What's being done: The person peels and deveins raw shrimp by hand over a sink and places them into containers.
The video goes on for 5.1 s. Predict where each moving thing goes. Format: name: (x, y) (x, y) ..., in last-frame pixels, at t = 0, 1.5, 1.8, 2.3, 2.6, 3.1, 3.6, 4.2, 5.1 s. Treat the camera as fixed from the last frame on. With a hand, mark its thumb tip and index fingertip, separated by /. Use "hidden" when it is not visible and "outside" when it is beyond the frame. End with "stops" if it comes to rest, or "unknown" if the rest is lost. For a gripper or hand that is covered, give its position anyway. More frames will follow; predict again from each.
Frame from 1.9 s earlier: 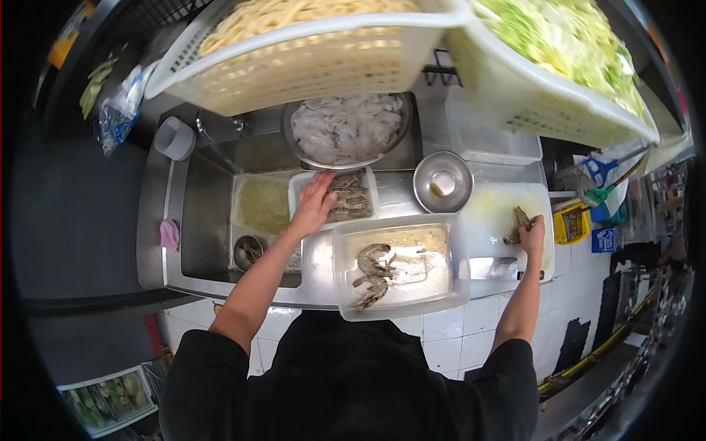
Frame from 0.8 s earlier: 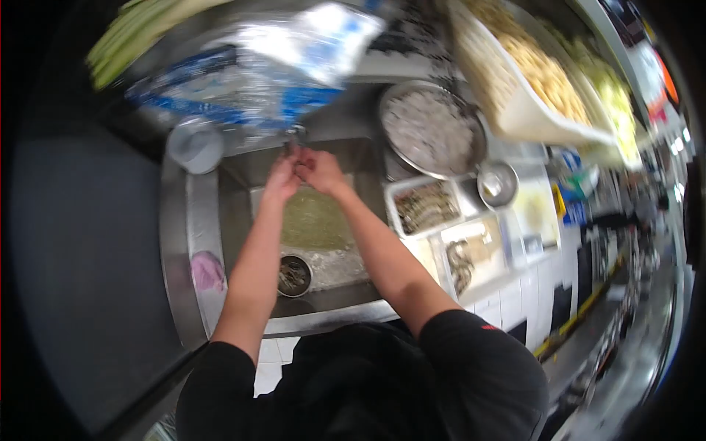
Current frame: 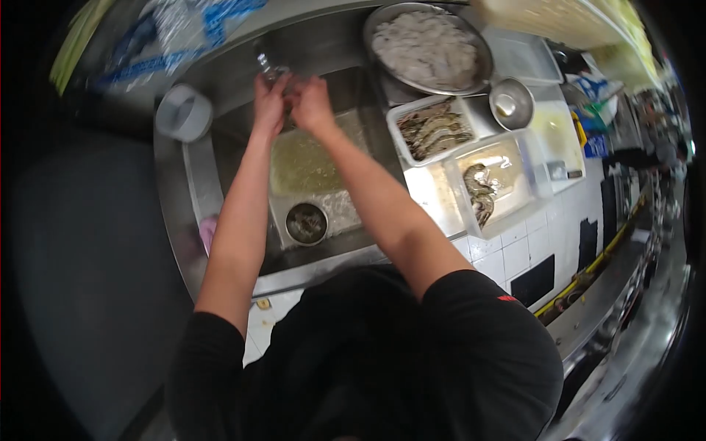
raw grey shrimp: (290, 95) (280, 112) (270, 108) (271, 109) (273, 107) (276, 105) (276, 103) (278, 99) (457, 109)
left hand: (287, 76)/(276, 68) (280, 93)/(288, 97) (265, 100)/(275, 96) (272, 100)/(280, 99) (274, 99)/(281, 103) (273, 99)/(277, 99) (273, 98)/(275, 90) (273, 97)/(275, 90) (400, 112)/(400, 106)
right hand: (292, 98)/(294, 95) (294, 102)/(287, 95) (288, 99)/(281, 92) (284, 97)/(281, 93) (284, 97)/(280, 94) (285, 99)/(279, 95) (283, 97)/(280, 95) (287, 97)/(283, 89) (457, 111)/(464, 103)

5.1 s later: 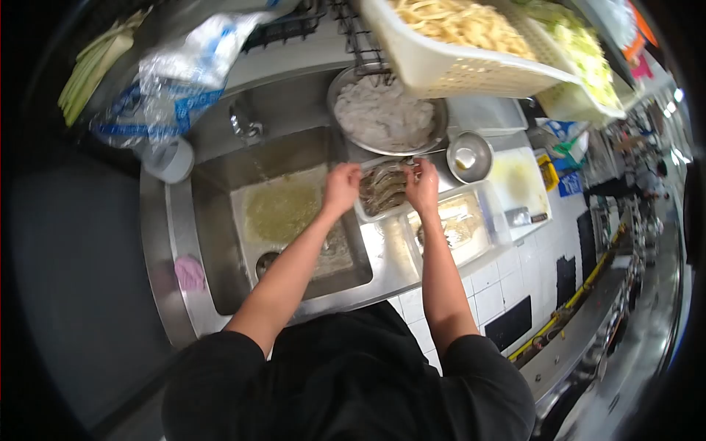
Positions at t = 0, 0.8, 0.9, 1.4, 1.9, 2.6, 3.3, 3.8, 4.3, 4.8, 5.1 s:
raw grey shrimp: hidden hidden hidden hidden (241, 229) (281, 207) (251, 163) stops
left hand: (355, 172)/(356, 166) (278, 258)/(265, 261) (281, 262)/(271, 264) (274, 267)/(271, 267) (247, 243)/(250, 244) (277, 213)/(277, 211) (240, 160)/(246, 157) (243, 159)/(247, 158) (245, 160)/(249, 160) (246, 163)/(248, 159) (252, 164)/(252, 158)
right hand: (409, 170)/(416, 162) (305, 261)/(307, 259) (299, 265)/(300, 263) (255, 159)/(253, 161) (271, 241)/(272, 235) (296, 222)/(295, 214) (254, 163)/(253, 156) stops

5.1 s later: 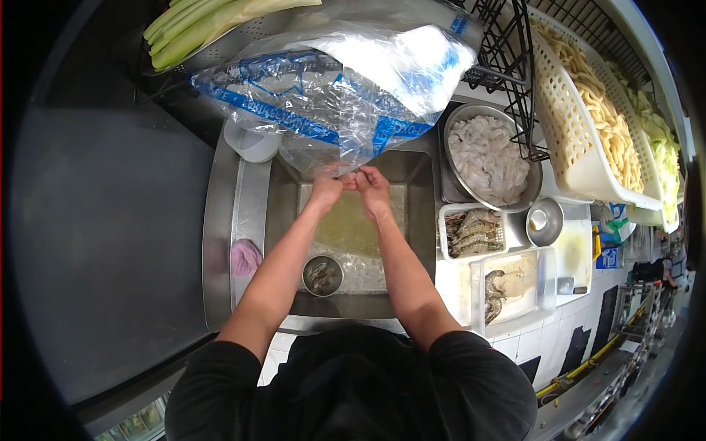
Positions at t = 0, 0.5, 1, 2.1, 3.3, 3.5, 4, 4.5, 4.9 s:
raw grey shrimp: (352, 174) (353, 172) (350, 177) (351, 173) (336, 226) (311, 268) hidden hidden hidden
raw grey shrimp: hidden hidden hidden hidden hidden hidden (320, 271) (352, 204) (359, 170)
left hand: (354, 174)/(354, 167) (354, 171)/(353, 166) (355, 177)/(353, 171) (356, 172)/(354, 165) (331, 220)/(331, 221) (304, 266)/(302, 266) (305, 273)/(305, 270) (342, 205)/(345, 203) (356, 177)/(356, 165)
right hand: (356, 174)/(356, 169) (360, 172)/(358, 167) (357, 175)/(355, 172) (358, 170)/(357, 166) (350, 213)/(346, 209) (331, 268)/(328, 267) (325, 273)/(322, 265) (350, 207)/(354, 198) (365, 177)/(364, 167)

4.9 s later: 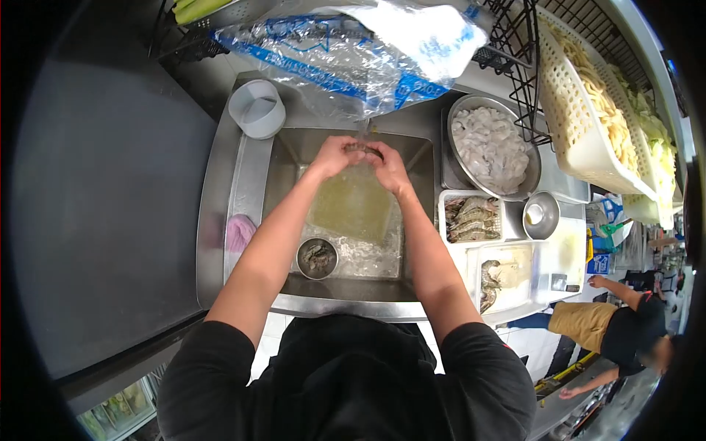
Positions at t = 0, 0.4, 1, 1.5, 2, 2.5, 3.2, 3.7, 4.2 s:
raw grey shrimp: (363, 149) (353, 150) (352, 155) (348, 152) (349, 156) stops
right hand: (368, 155)/(368, 146) (362, 157)/(360, 150) (359, 160)/(359, 153) (360, 157)/(358, 152) (360, 160)/(358, 157) (360, 164)/(359, 159) (359, 165)/(357, 162) (356, 164)/(356, 158) (361, 164)/(362, 155)

